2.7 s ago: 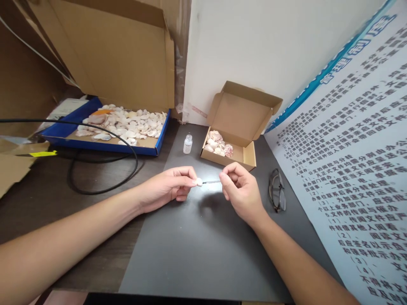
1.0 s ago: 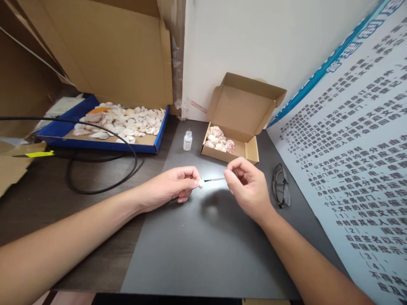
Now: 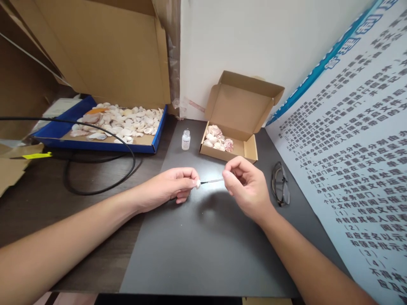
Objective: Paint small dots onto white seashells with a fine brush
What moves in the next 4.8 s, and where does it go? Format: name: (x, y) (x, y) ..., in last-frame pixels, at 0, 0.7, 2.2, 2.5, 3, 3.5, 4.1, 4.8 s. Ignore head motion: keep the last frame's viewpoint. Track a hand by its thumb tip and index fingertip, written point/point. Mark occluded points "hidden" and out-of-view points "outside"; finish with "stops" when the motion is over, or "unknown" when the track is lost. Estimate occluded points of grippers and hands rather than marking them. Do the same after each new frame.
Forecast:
right hand: (221, 174)/(226, 180) (219, 175)/(225, 181) (215, 185)/(221, 182) (216, 182)/(221, 180) (218, 174)/(224, 174) stops

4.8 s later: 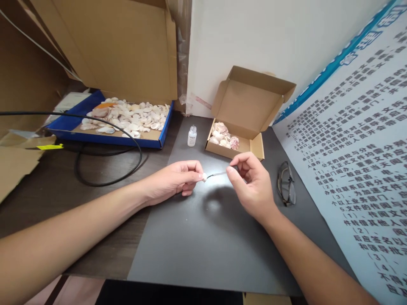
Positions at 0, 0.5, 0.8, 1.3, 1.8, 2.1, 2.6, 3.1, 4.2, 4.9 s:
small white seashell: (204, 177) (203, 179) (202, 179) (204, 179) (203, 180) (203, 181) (204, 178) (203, 173) (200, 164) (205, 155)
left hand: (207, 178)/(200, 182) (207, 179)/(198, 182) (207, 180)/(198, 181) (208, 180)/(198, 183) (208, 180)/(198, 183) (209, 180)/(199, 183) (209, 179)/(198, 182) (206, 172)/(196, 178) (202, 163)/(192, 169) (206, 153)/(196, 160)
right hand: (226, 170)/(232, 170) (229, 169)/(234, 169) (227, 171)/(232, 170) (228, 171)/(234, 170) (228, 170)/(234, 168) (226, 172)/(232, 169) (226, 174)/(232, 172) (226, 173)/(232, 172) (223, 172)/(229, 173) (223, 162)/(226, 168)

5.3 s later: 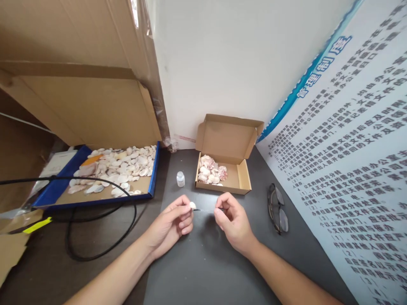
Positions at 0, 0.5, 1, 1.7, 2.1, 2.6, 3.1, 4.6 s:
small white seashell: (193, 205) (192, 210) (191, 214) (193, 215) (190, 217) (192, 216) (193, 217) (193, 221)
fine brush with black cap handle: (211, 212) (214, 212) (210, 220) (212, 221) (211, 216) (211, 221) (213, 216) (211, 219)
left hand: (193, 206)/(185, 212) (195, 213)/(187, 215) (194, 217)/(186, 220) (195, 217)/(187, 220) (192, 219)/(185, 220) (195, 217)/(187, 221) (195, 218)/(188, 222) (196, 220)/(188, 225)
right hand: (213, 208)/(219, 210) (213, 210)/(220, 213) (212, 217)/(223, 219) (214, 219)/(224, 219) (213, 214)/(221, 215) (214, 220)/(220, 218) (217, 218)/(222, 216) (213, 221)/(220, 219)

